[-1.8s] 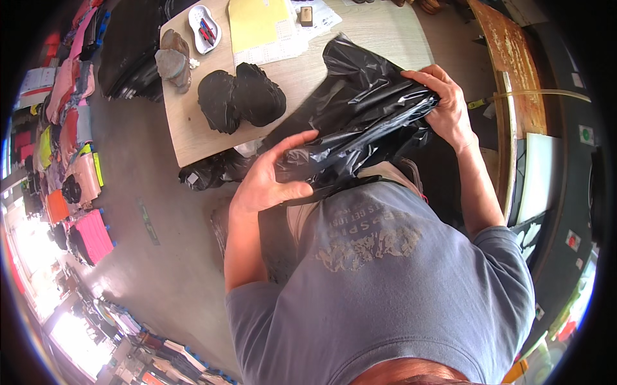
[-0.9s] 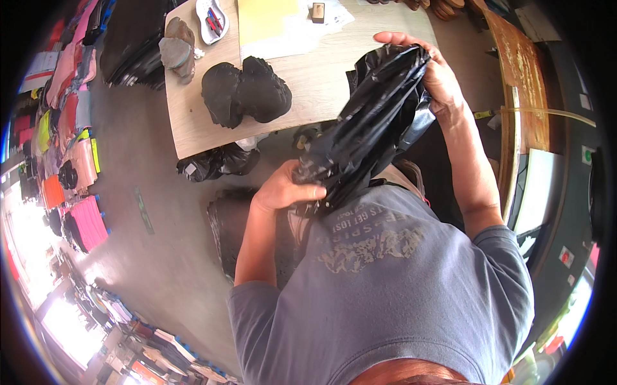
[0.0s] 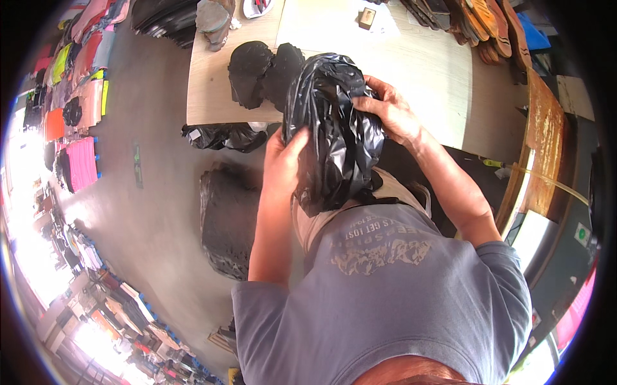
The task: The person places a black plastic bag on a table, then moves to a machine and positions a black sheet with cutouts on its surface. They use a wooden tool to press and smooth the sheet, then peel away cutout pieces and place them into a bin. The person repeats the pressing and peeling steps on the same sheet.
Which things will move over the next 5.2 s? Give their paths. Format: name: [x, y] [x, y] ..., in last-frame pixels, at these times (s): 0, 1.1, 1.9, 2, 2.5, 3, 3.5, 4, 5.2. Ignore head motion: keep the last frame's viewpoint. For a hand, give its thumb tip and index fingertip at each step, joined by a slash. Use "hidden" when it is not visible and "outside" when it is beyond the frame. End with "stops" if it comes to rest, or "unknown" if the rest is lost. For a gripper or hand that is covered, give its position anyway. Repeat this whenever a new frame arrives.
black plastic bag: [333, 130] [288, 84] [288, 82] [281, 81] [282, 81] [283, 84] [286, 84] [289, 87] [282, 83]
left hand: [302, 129]/[306, 117] [240, 72]/[245, 75] [234, 96]/[226, 78] [233, 81]/[229, 70] [235, 72]/[236, 78] [229, 82]/[226, 87] [243, 49]/[241, 42] [267, 41]/[265, 41] [235, 83]/[234, 80]
right hand: [354, 102]/[347, 79] [334, 69]/[341, 70] [351, 82]/[359, 81] [329, 82]/[340, 84] [339, 78]/[336, 82] [341, 80]/[339, 85] [330, 66]/[338, 68] [332, 63]/[334, 71] [332, 67]/[337, 75]

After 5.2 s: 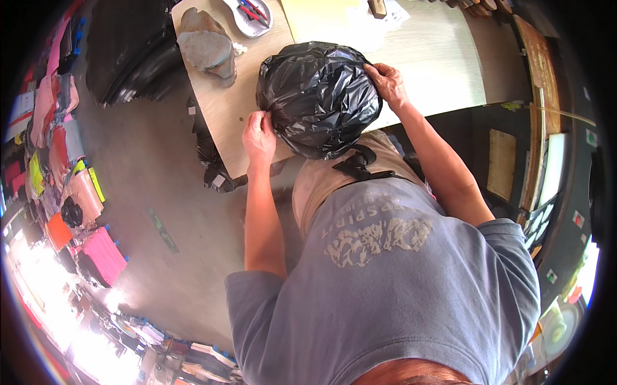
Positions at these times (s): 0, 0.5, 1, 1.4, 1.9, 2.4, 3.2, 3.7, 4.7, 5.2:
left hand: [269, 114]/[266, 112] [304, 57]/[297, 53] [282, 59]/[274, 55] [312, 95]/[293, 82] [322, 155]/[317, 151] [295, 141]/[293, 137] [260, 105]/[260, 107] [270, 109]/[267, 115] [319, 145]/[311, 150] [343, 139]/[343, 151]
right hand: [362, 66]/[363, 72] [355, 60]/[355, 62] [360, 72]/[364, 76] [375, 84]/[373, 86] [380, 100]/[379, 101] [384, 82]/[381, 83] [369, 73]/[369, 74] [366, 76]/[367, 77] [367, 86]/[368, 82] [369, 84]/[367, 80]

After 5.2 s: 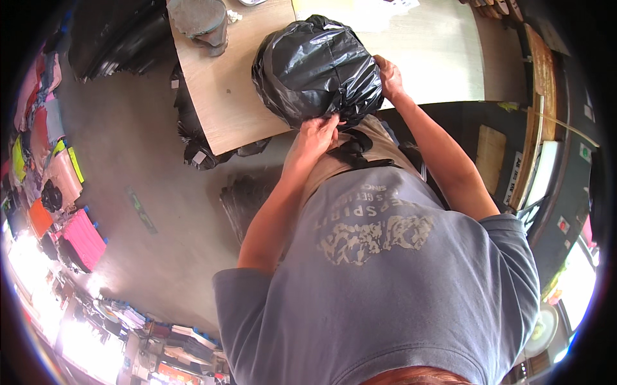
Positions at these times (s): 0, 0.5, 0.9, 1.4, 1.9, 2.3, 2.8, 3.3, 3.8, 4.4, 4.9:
black plastic bag: [317, 71] [317, 72] [320, 75] [320, 75] [318, 78] [317, 77] [318, 80] [321, 79] [318, 83] [322, 92] [321, 72]
left hand: [337, 119]/[336, 132] [332, 123]/[330, 132] [260, 68]/[260, 67] [262, 62]/[270, 69] [283, 63]/[269, 68] [277, 58]/[276, 63] [277, 59]/[275, 65] [276, 54]/[281, 63] [274, 66]/[268, 65] [274, 60]/[287, 67] [257, 48]/[272, 51]
right hand: [368, 65]/[366, 62] [365, 60]/[365, 60] [361, 56]/[362, 55] [364, 50]/[369, 60] [367, 50]/[349, 63] [354, 62]/[345, 72] [359, 60]/[345, 72] [367, 48]/[343, 57] [351, 64]/[342, 71] [357, 67]/[337, 78] [360, 70]/[344, 56]

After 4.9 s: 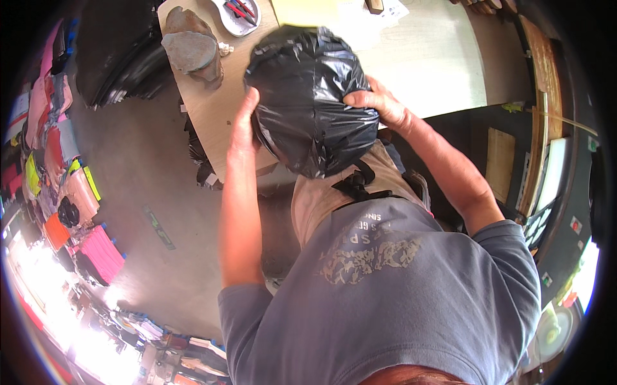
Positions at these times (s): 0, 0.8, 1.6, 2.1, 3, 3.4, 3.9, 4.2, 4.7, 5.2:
black plastic bag: [311, 100] [316, 89] [314, 91] [317, 83] [313, 110] [316, 116] [340, 111] [321, 105] [343, 89] [301, 110]
left hand: [247, 83]/[265, 81] [300, 107]/[296, 98] [334, 105]/[324, 77] [331, 104]/[324, 76] [305, 154]/[307, 147] [274, 158]/[282, 139] [315, 90]/[306, 96] [274, 78]/[232, 68] [398, 62]/[350, 18] outside/[376, 16]
right hand: [346, 96]/[334, 80] [367, 121]/[344, 120] [330, 73]/[326, 52] [327, 13]/outside [310, 101]/[299, 81] [334, 54]/[320, 34] [341, 62]/[278, 22] [361, 31]/outside [361, 23]/outside [336, 113]/[321, 52]

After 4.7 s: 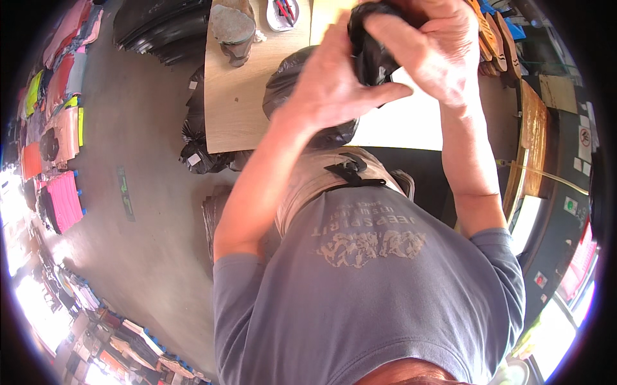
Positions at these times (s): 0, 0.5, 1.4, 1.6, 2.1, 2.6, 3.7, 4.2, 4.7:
black plastic bag: [352, 75] [311, 92] [281, 108] [260, 110] [240, 101] [250, 98] [264, 91] [268, 102] [268, 102]
left hand: [396, 66]/[372, 30] [393, 16]/[390, 34] [286, 104]/[221, 47] [279, 123]/[218, 81] [282, 102]/[224, 91] [271, 103]/[232, 94] [261, 128]/[220, 106] [254, 173]/[253, 174] [506, 233]/[502, 229]
right hand: [378, 23]/outside [336, 108]/[339, 60] [272, 75]/[260, 68] [233, 87]/[229, 88] [206, 68]/[213, 73] [226, 77]/[236, 81] [255, 122]/[238, 98] [337, 139]/[339, 105] [484, 226]/[487, 220]

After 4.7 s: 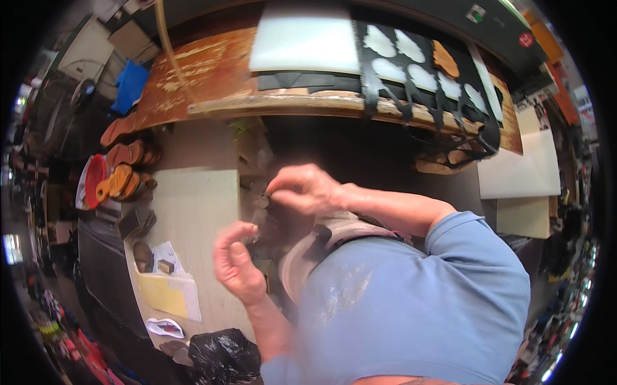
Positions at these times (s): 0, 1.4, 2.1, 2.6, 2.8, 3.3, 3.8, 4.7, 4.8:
black sheet with cutouts: [422, 67] [422, 67] [422, 67] [424, 68] [426, 70] [420, 85] [406, 94] [381, 87] [381, 88]
wooden cutting die: [444, 60] [444, 60] [439, 61] [445, 66] [466, 73] [483, 90] [479, 90] [487, 89] [487, 89]
left hand: [235, 251]/[244, 234] outside [482, 1]/[492, 11] [421, 81]/[419, 68] [422, 84]/[419, 74] [371, 79]/[363, 66] [329, 63]/[329, 70] [298, 51]/[294, 55] [304, 51]/[299, 56]
right hand: [279, 199]/[271, 193] [352, 113]/[352, 107] [427, 78]/[442, 61] [437, 82]/[444, 62] [458, 88]/[465, 70] [475, 103]/[484, 85] [472, 102]/[481, 86] [486, 97]/[490, 95] [499, 102]/[502, 101]

